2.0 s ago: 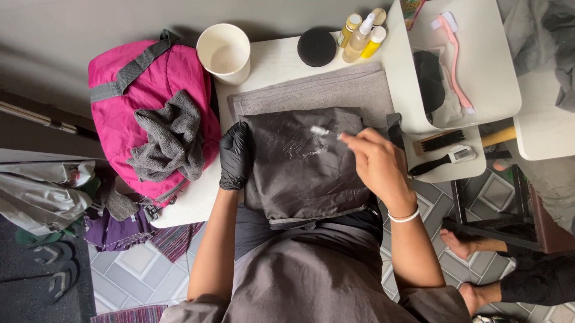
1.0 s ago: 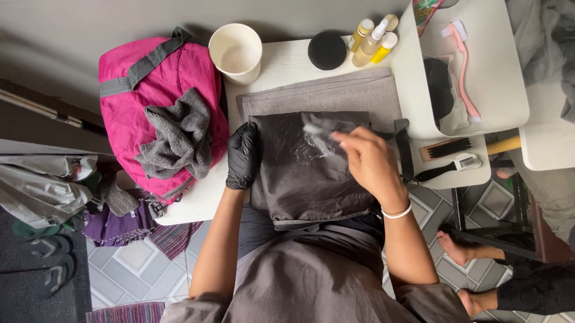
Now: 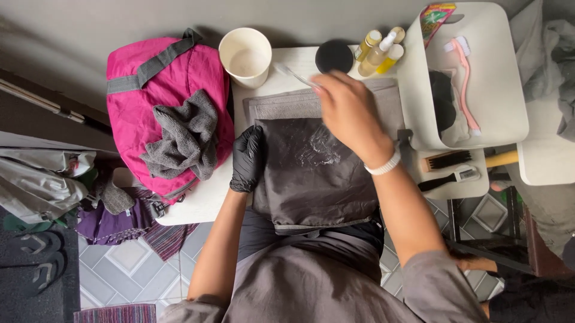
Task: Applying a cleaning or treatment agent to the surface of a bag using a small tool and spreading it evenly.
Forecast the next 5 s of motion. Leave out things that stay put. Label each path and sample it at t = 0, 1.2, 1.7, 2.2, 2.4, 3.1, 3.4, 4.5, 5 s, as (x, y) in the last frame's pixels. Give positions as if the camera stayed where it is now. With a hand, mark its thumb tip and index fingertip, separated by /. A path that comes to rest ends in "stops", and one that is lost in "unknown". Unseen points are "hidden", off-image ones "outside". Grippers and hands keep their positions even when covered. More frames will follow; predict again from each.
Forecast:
clear-handled toothbrush with white bristles: (304, 81) (360, 118) (377, 156) (380, 160) (380, 161) (395, 153) (395, 157) (385, 161) (376, 143)
right hand: (318, 88)/(308, 81) (375, 126)/(365, 120) (396, 167)/(380, 160) (404, 171)/(385, 166) (404, 169)/(385, 167) (414, 164)/(401, 160) (414, 164)/(402, 161) (404, 171)/(391, 167) (392, 157)/(377, 148)

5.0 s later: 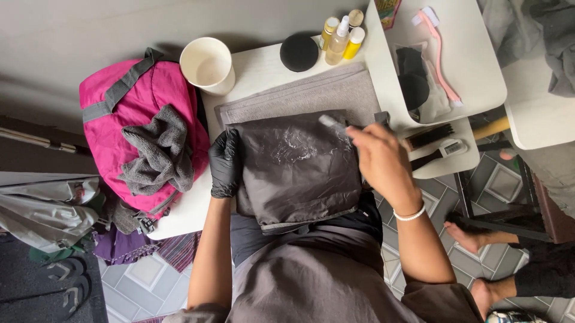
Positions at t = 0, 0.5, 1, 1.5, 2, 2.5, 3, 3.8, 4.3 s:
clear-handled toothbrush with white bristles: (341, 129) (322, 131) (310, 126) (349, 119) (347, 122) (358, 134) (339, 135) (351, 157) (342, 166)
left hand: (235, 132)/(239, 133) (236, 132)/(240, 132) (237, 132)/(240, 132) (236, 133)/(240, 133) (236, 133)/(240, 133) (235, 132)/(240, 134) (237, 132)/(240, 133) (235, 131)/(236, 129) (170, 151)/(132, 142)
right hand: (359, 140)/(344, 134) (340, 146)/(327, 137) (328, 136)/(314, 132) (364, 127)/(354, 123) (365, 133)/(353, 126) (374, 146)/(363, 137) (356, 144)/(345, 136) (369, 174)/(357, 162) (360, 181)/(348, 170)

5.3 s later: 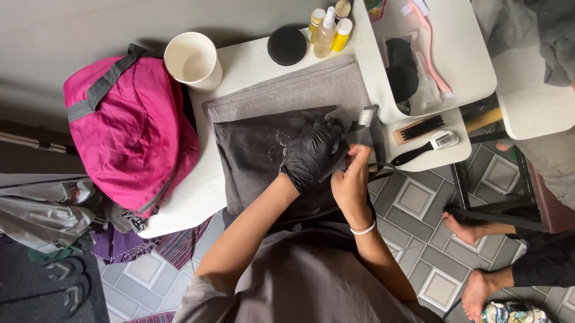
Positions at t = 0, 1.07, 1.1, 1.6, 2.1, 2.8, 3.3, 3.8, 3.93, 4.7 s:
clear-handled toothbrush with white bristles: (362, 133) (346, 127) (348, 125) (352, 131) (390, 148) (348, 133) (298, 188) (316, 162) (311, 143) (248, 142)
crumpled grey terry cloth: (331, 135) (325, 126) (331, 132) (254, 142) (286, 159) (323, 164) (277, 207) (286, 185) (242, 188) (141, 152)
left hand: (336, 140)/(327, 122) (306, 123)/(300, 101) (313, 120)/(308, 98) (258, 143)/(247, 130) (270, 157)/(266, 146) (328, 233)/(294, 163) (280, 184)/(269, 168) (289, 195)/(266, 166) (205, 193)/(216, 181) (180, 173)/(182, 177)
right hand: (346, 166)/(351, 154) (340, 157)/(342, 152) (340, 158)/(342, 151) (341, 151)/(345, 153) (339, 162)/(360, 164) (311, 163)/(326, 143) (256, 228)/(285, 202) (299, 186)/(309, 187) (308, 158)/(298, 161) (261, 148)/(255, 145)

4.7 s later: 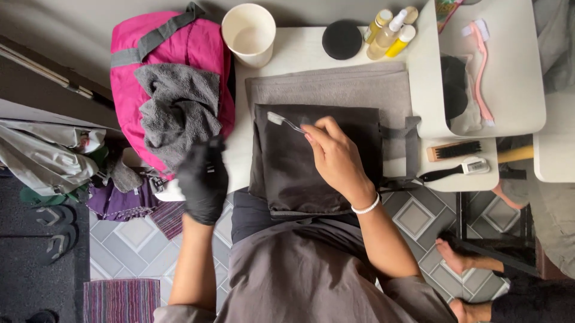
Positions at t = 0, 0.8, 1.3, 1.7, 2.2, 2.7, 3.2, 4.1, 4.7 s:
clear-handled toothbrush with white bristles: (295, 127) (311, 143) (293, 128) (300, 129) (301, 150) (295, 146) (321, 126) (329, 138) (340, 143)
dark grey fabric bag: (314, 160) (318, 160) (318, 164) (317, 165) (319, 165) (318, 164) (315, 166) (304, 174) (303, 166)
left hand: (220, 143)/(222, 147) (272, 151)/(259, 132) (263, 151)/(257, 129) (257, 153)/(253, 132) (258, 154)/(254, 137) (276, 162)/(254, 137) (267, 158)/(252, 142) (256, 136)/(264, 139) (255, 138)/(251, 140)
right hand: (307, 135)/(301, 131) (330, 144)/(321, 143) (309, 134)/(300, 129) (314, 134)/(309, 136) (317, 151)/(304, 152) (309, 147)/(300, 147) (336, 134)/(326, 125) (343, 150)/(333, 140) (358, 156)/(345, 146)

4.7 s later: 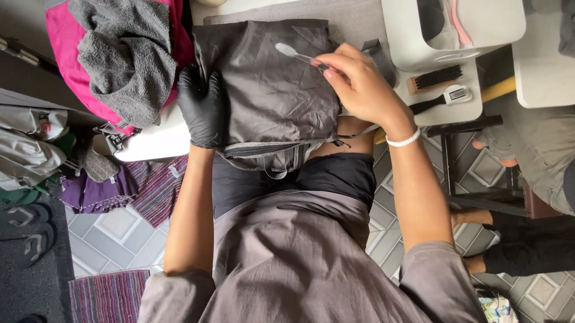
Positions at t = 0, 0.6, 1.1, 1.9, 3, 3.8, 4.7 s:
clear-handled toothbrush with white bristles: (306, 58) (378, 118) (363, 121) (352, 122) (317, 72) (324, 88) outside
dark grey fabric bag: (270, 92) (269, 89) (268, 88) (272, 87) (247, 71) (259, 76) (292, 54)
left hand: (214, 71)/(210, 73) (217, 70)/(197, 62) (218, 71)/(201, 62) (217, 69)/(201, 63) (188, 49)/(176, 33) (192, 50)/(184, 38) (222, 59)/(217, 75)
right hand: (328, 70)/(313, 63) (362, 122)/(363, 120) (353, 122)/(348, 119) (341, 134)/(342, 124) (328, 82)/(324, 82) (299, 133)/(326, 103) outside/(404, 1)

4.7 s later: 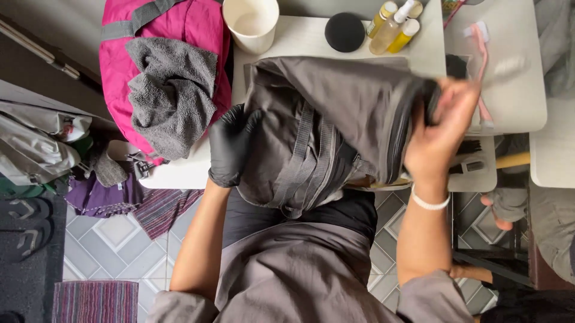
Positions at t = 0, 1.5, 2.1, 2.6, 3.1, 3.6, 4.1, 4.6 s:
clear-handled toothbrush with white bristles: (490, 75) hidden hidden hidden (467, 164) (490, 225) (514, 207) (493, 232)
dark grey fabric bag: (328, 126) (365, 120) (354, 137) (291, 158) (287, 159) (310, 175) (341, 183) (303, 179)
left hand: (258, 114)/(251, 127) (243, 142)/(240, 161) (251, 214)/(242, 193) (204, 263)/(197, 242) (272, 233)/(264, 194) (308, 159)/(292, 114) (269, 201)/(286, 132) (231, 226)/(241, 199)

